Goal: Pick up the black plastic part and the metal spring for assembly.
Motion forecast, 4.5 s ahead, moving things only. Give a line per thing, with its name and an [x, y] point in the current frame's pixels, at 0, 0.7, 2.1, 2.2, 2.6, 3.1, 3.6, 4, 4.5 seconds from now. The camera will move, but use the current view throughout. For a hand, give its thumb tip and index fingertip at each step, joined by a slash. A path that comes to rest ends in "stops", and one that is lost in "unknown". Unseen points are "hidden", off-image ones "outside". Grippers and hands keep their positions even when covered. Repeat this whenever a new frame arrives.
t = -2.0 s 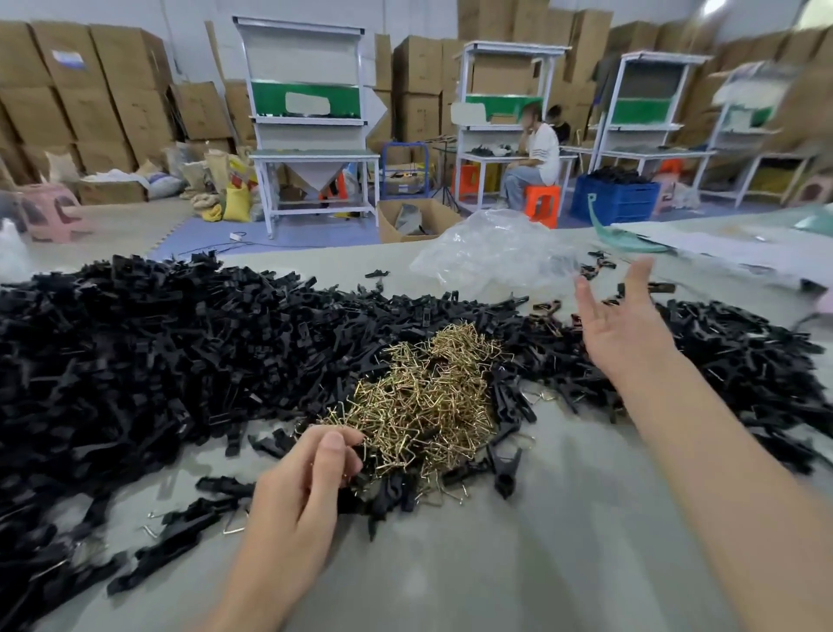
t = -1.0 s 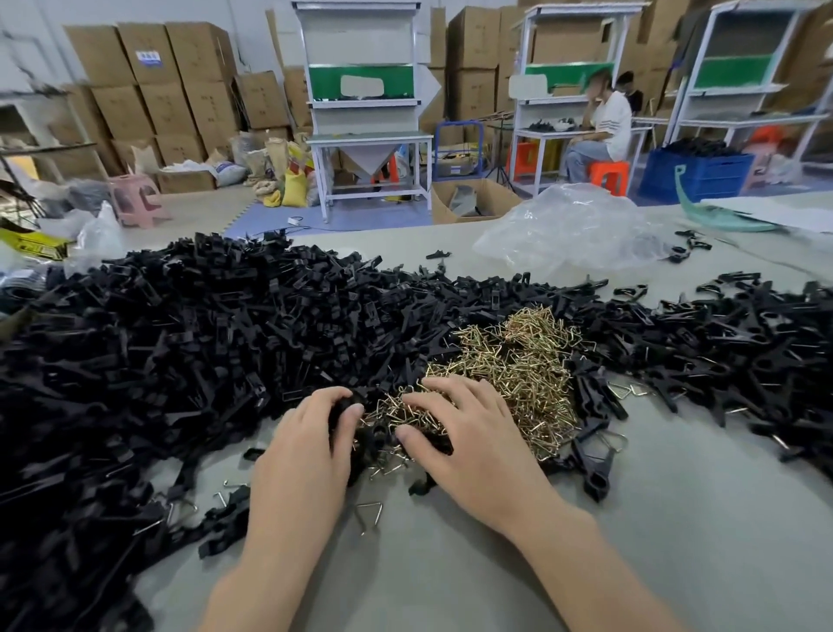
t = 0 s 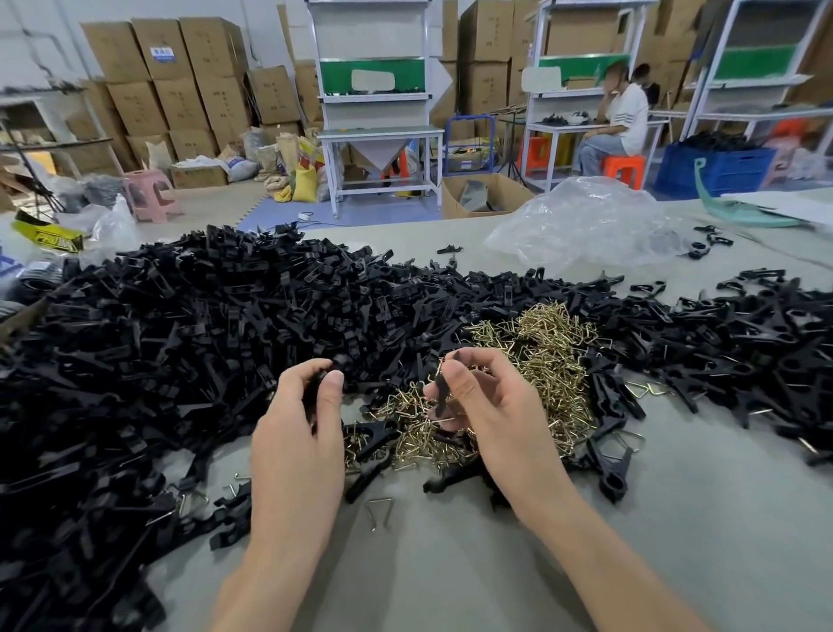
black plastic clip half: [442, 387] [449, 362] [425, 375] [424, 378] [424, 376] [420, 402] [426, 389] [417, 380] [460, 374]
black plastic clip half: [314, 391] [387, 384] [403, 425] [395, 428] [401, 436] [409, 448] [420, 446] [401, 431] [387, 402]
left hand: [333, 375]/[337, 367] [390, 394]/[397, 363] [419, 393]/[428, 408] [411, 396]/[417, 411] [400, 388]/[411, 415] [420, 406]/[427, 435] [432, 406]/[439, 433] [413, 395]/[416, 419] [404, 400]/[380, 340]
right hand: [448, 365]/[442, 364] [466, 357]/[446, 344] [438, 380]/[430, 364] [438, 384]/[430, 365] [441, 375]/[431, 357] [439, 383]/[415, 371] [439, 375]/[428, 362] [445, 377]/[434, 363] [474, 359]/[451, 340]

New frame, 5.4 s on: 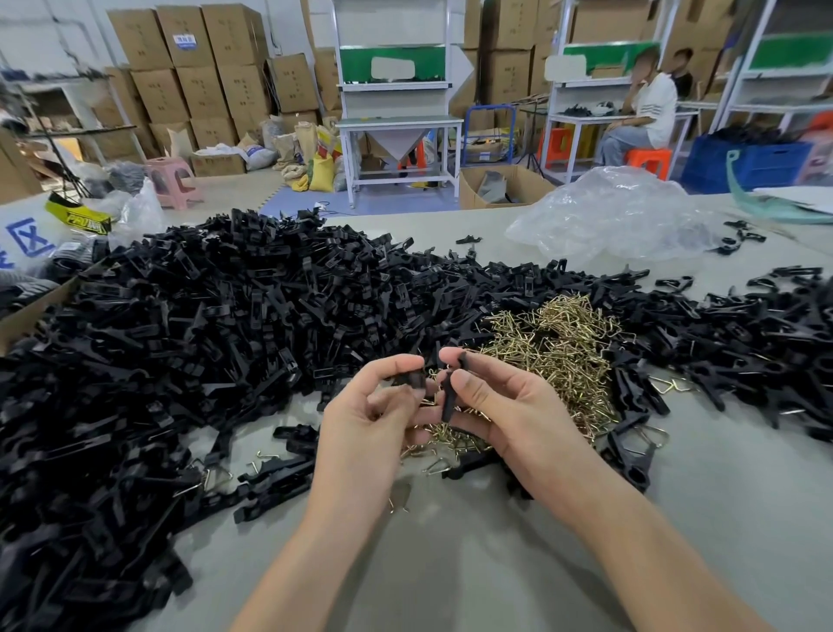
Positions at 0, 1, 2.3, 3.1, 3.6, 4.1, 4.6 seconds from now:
black plastic clip half: [450, 395] [452, 396] [456, 388] [470, 374] [503, 349] [488, 357] [484, 360]
black plastic clip half: [409, 379] [423, 376] [436, 366] [463, 360] [495, 338] [483, 345] [477, 350]
left hand: [413, 387]/[426, 367] [425, 379]/[412, 334] [435, 385]/[446, 367] [410, 383]/[420, 357] [439, 414]/[443, 413] [416, 402]/[424, 392] [388, 424]/[431, 388]
right hand: [455, 375]/[437, 357] [455, 376]/[441, 349] [458, 377]/[447, 341] [473, 366]/[462, 345] [516, 341]/[504, 325] [499, 356]/[490, 329] [494, 355]/[484, 330]

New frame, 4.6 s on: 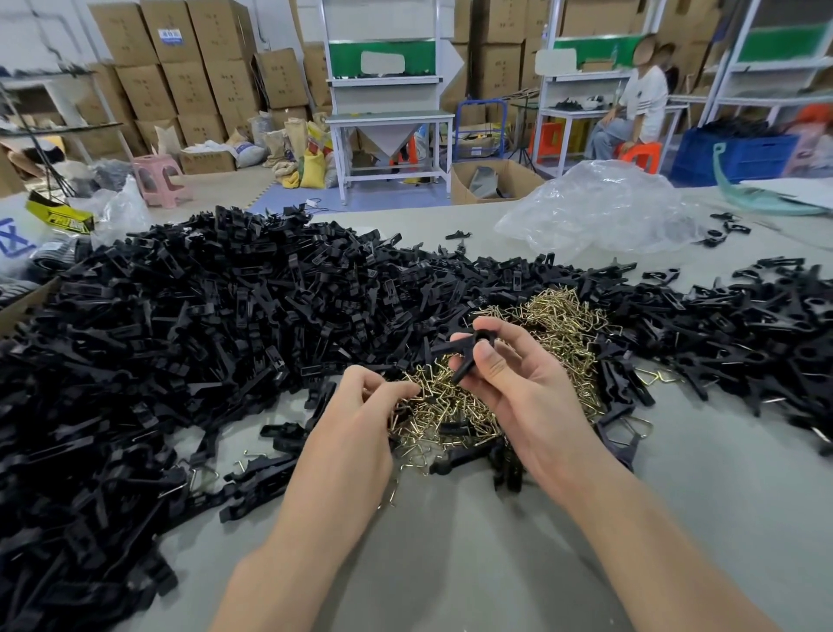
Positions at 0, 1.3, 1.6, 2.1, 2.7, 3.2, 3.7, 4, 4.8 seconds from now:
black plastic clip half: [469, 354] [431, 377] [421, 383] [420, 393] [404, 425] [406, 440] [403, 447] [414, 438] [404, 444]
black plastic clip half: [462, 344] [427, 365] [418, 373] [410, 383] [400, 421] [400, 437] [397, 442] [406, 433] [399, 440]
left hand: [375, 420]/[418, 383] [399, 379]/[402, 369] [399, 380]/[385, 360] [400, 378]/[395, 345] [378, 366]/[432, 383] [366, 363]/[442, 396] [363, 366]/[425, 396] [381, 359]/[439, 413] [365, 369]/[425, 417]
right hand: [479, 349]/[469, 325] [433, 381]/[433, 353] [427, 394]/[430, 362] [414, 407]/[411, 379] [392, 450]/[373, 409] [385, 456]/[369, 425] [386, 464]/[367, 435] [394, 454]/[385, 432] [384, 473]/[374, 446]

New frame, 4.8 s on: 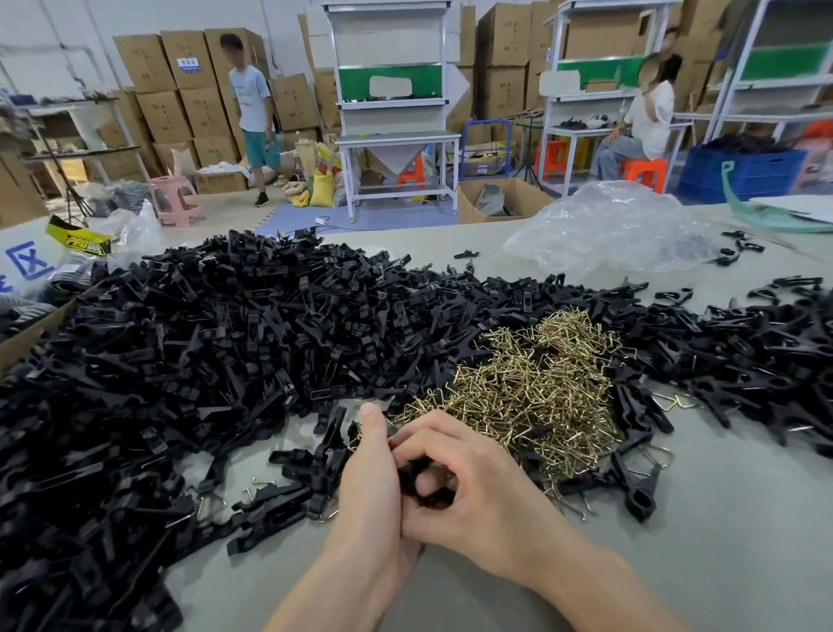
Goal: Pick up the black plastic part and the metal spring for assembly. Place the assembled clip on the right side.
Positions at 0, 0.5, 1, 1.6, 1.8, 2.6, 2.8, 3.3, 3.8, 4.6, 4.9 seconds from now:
black plastic clip half: [416, 476] [445, 429] hidden hidden hidden hidden hidden hidden hidden hidden hidden
black plastic clip half: [411, 472] [439, 422] hidden hidden hidden hidden hidden hidden hidden hidden hidden
black plastic clip half: hidden hidden hidden hidden hidden hidden hidden [494, 462] [486, 457] [509, 409] [486, 389]
black plastic clip half: hidden hidden hidden [381, 438] [384, 436] [338, 418] [362, 420] [357, 403] [379, 407] [441, 407] [445, 405]
left hand: [376, 396]/[438, 448] [365, 384]/[435, 400] [437, 415]/[466, 426] [402, 450]/[372, 423] [413, 443]/[387, 411] [347, 414]/[358, 372] [361, 423]/[399, 383] [371, 407]/[383, 369] [394, 414]/[388, 356] [452, 422]/[476, 410] [426, 413]/[450, 396]
right hand: [396, 506]/[385, 478] [418, 436]/[409, 403] [729, 269]/[684, 287] [477, 418]/[452, 403] [479, 415]/[453, 403] [465, 423]/[451, 407] [450, 438]/[446, 408] [459, 456]/[459, 460] [454, 448]/[450, 438] [501, 375]/[481, 370] [484, 402]/[465, 376]

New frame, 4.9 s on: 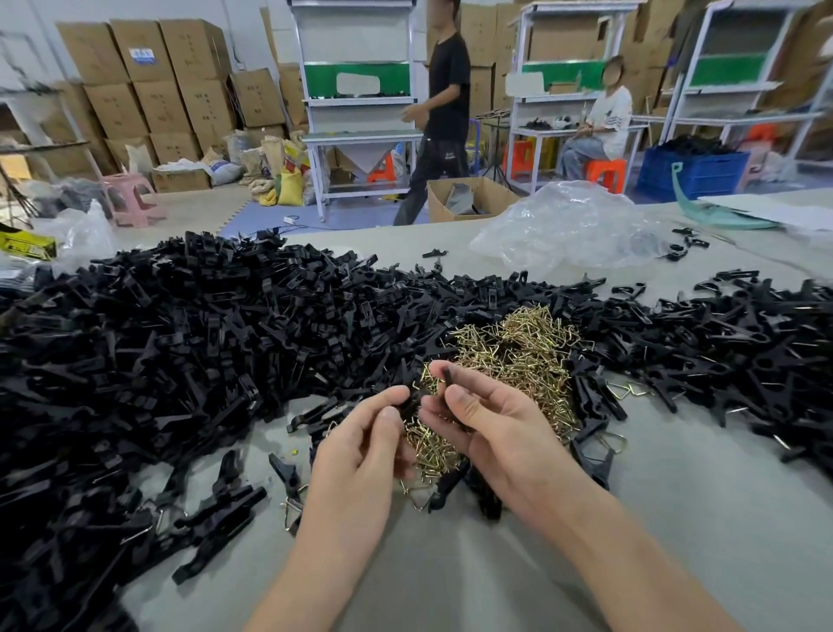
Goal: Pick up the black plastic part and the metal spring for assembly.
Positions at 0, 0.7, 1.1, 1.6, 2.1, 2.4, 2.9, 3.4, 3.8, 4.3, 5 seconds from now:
black plastic clip half: [448, 384] [434, 398] [430, 402] [438, 401] [432, 392] [473, 355] [464, 360] [447, 379] [441, 389] [412, 414] [402, 421]
black plastic clip half: [409, 401] [404, 395] [410, 390] [417, 401] [425, 387] [472, 347] [461, 352] [443, 373] [438, 378] [406, 403] [397, 411]
brass wire spring: hidden hidden hidden hidden hidden hidden hidden [405, 411] [398, 400] [388, 408] [385, 415]
left hand: [390, 410]/[413, 393] [388, 409]/[401, 398] [394, 411]/[408, 395] [424, 424]/[426, 402] [416, 429]/[399, 371] [438, 473]/[429, 448] [418, 440]/[422, 448] [399, 420]/[404, 417] [380, 398]/[392, 400] [370, 401]/[382, 414] [363, 401]/[379, 412]
right hand: [446, 397]/[427, 372] [439, 395]/[424, 370] [433, 400]/[422, 375] [434, 403]/[427, 383] [418, 409]/[409, 390] [460, 377]/[454, 352] [455, 384]/[448, 357] [438, 399]/[434, 365] [433, 406]/[432, 370] [416, 431]/[410, 397] [405, 439]/[402, 407]

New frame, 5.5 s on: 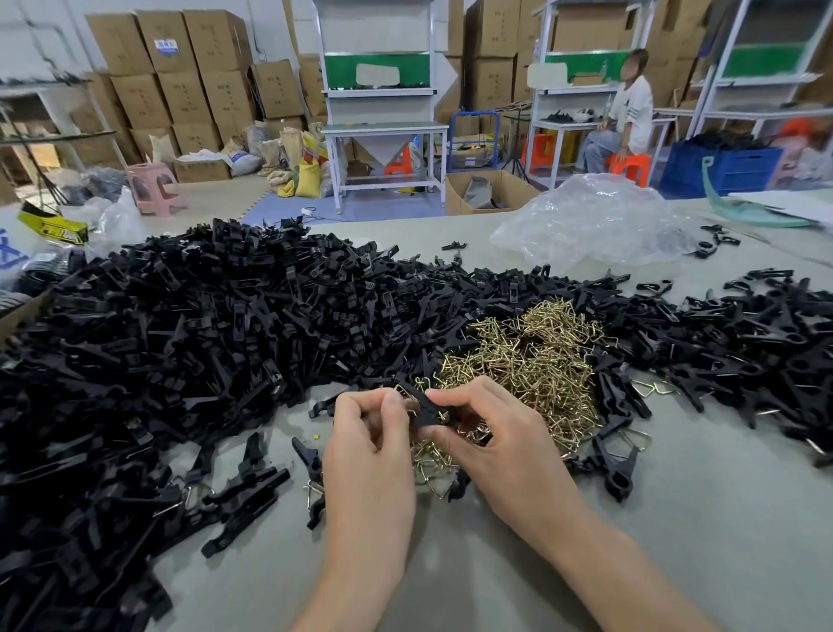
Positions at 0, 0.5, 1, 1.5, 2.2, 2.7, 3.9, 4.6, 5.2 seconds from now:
black plastic clip half: [426, 410] [425, 412] [431, 407] [427, 409] [431, 411] [419, 421] [408, 420] [407, 432] [515, 384]
black plastic clip half: [419, 399] [419, 400] [426, 396] [420, 397] [421, 403] [413, 413] [405, 417] [403, 430] [521, 374]
left hand: [387, 389]/[397, 398] [396, 402]/[402, 406] [404, 398]/[411, 406] [398, 395]/[406, 403] [421, 408]/[430, 421] [454, 419]/[418, 445] [436, 424]/[455, 414] [428, 407]/[450, 425] [422, 399]/[459, 405]
right hand: [424, 429]/[424, 397] [430, 429]/[425, 395] [434, 421]/[430, 390] [433, 423]/[428, 390] [434, 431]/[426, 399] [416, 437]/[418, 397] [418, 462]/[400, 443] [420, 464]/[401, 412] [513, 370]/[510, 359]

